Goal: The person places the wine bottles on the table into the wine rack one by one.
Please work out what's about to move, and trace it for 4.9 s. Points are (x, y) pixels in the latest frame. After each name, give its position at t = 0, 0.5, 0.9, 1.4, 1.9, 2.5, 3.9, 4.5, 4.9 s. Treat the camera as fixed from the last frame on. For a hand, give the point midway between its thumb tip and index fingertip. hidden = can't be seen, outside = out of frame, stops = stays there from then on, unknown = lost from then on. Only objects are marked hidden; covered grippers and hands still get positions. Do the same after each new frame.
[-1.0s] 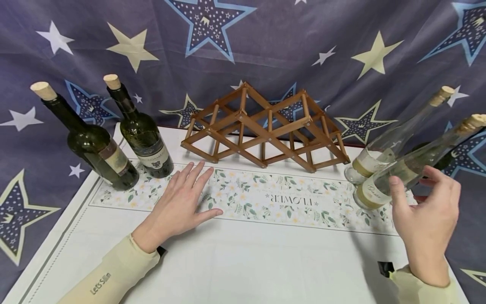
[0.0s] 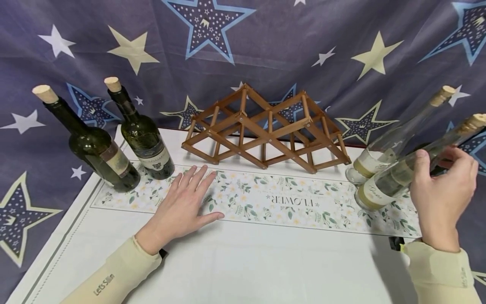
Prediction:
clear glass wine bottle with cork: (410, 168) (406, 170) (404, 172) (403, 175) (393, 179) (374, 185) (310, 186) (289, 188) (280, 189)
right hand: (427, 150) (426, 147) (425, 147) (425, 150) (423, 154) (404, 163) (344, 172) (323, 175) (313, 177)

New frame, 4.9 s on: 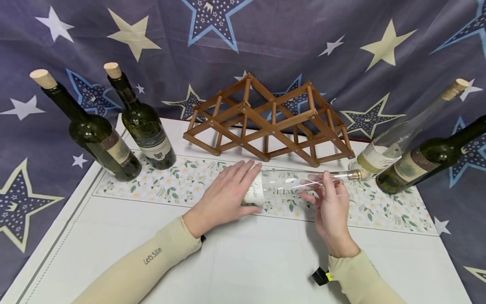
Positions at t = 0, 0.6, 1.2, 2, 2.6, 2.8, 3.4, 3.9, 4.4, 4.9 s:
clear glass wine bottle with cork: (283, 183) (278, 184) (277, 183) (271, 182) (265, 182) (265, 183) (264, 192) (265, 195) (267, 196) (271, 195)
left hand: (254, 186) (252, 187) (251, 186) (245, 183) (240, 183) (239, 184) (238, 190) stops
right hand: (316, 172) (313, 174) (310, 174) (303, 181) (303, 192) (300, 194) (289, 192) (287, 195) (289, 197) (295, 199)

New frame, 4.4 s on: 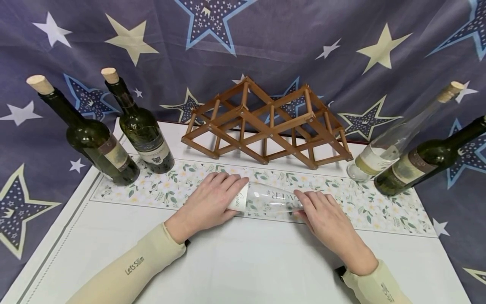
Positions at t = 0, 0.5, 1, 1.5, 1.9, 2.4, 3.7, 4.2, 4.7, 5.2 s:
clear glass wine bottle with cork: (266, 198) (270, 198) (280, 197) (294, 195) (307, 194) (323, 192) (353, 190) (353, 187) (349, 186) (343, 185)
left hand: (239, 195) (239, 194) (235, 191) (226, 190) (220, 190) (216, 189) (212, 190) stops
right hand: (288, 200) (294, 201) (304, 203) (317, 205) (327, 207) (343, 209) (374, 215) (373, 215) (369, 216) (358, 215)

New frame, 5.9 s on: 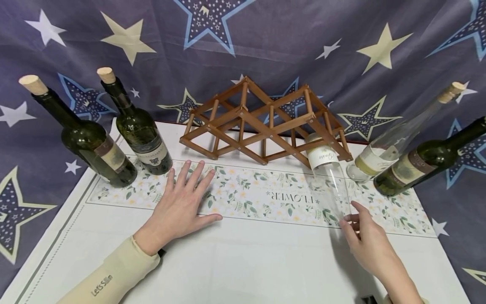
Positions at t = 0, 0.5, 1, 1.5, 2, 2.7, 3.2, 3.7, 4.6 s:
clear glass wine bottle with cork: (331, 179) (329, 175) (326, 170) (323, 165) (322, 161) stops
right hand: (339, 208) (333, 202) (331, 194) (328, 188) (324, 184) (321, 177) (320, 174) (319, 173) (351, 163)

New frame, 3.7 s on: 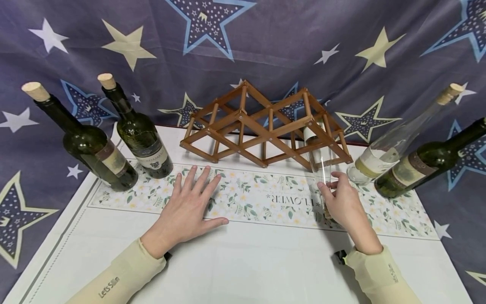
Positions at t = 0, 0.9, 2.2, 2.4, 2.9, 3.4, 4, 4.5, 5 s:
clear glass wine bottle with cork: (397, 140) (397, 140) (397, 140) (395, 142) (394, 143) (397, 144) (404, 144) (394, 149) (369, 155)
right hand: (319, 176) (350, 165) (411, 119) (410, 117) (407, 116) (414, 113) (436, 108) (433, 113) (411, 124)

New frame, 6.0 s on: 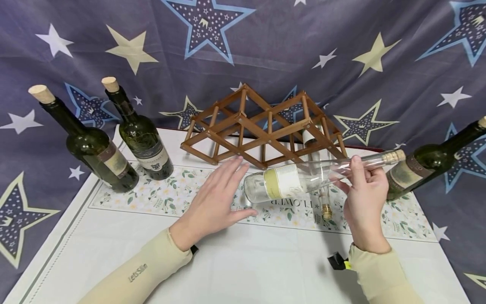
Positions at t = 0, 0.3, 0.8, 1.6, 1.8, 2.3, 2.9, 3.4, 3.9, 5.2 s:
clear glass wine bottle with cork: (316, 175) (305, 179) (292, 184) (282, 189) (281, 190) (276, 189) (270, 187) (270, 192) (270, 202) (276, 209)
left hand: (247, 188) (252, 189) (253, 191) (251, 192) (250, 192) (246, 191) (239, 189) (237, 192) (237, 200) (238, 202)
right hand: (348, 156) (334, 162) (320, 166) (308, 172) (307, 174) (305, 180) (306, 192) (296, 188) (285, 200) (290, 209)

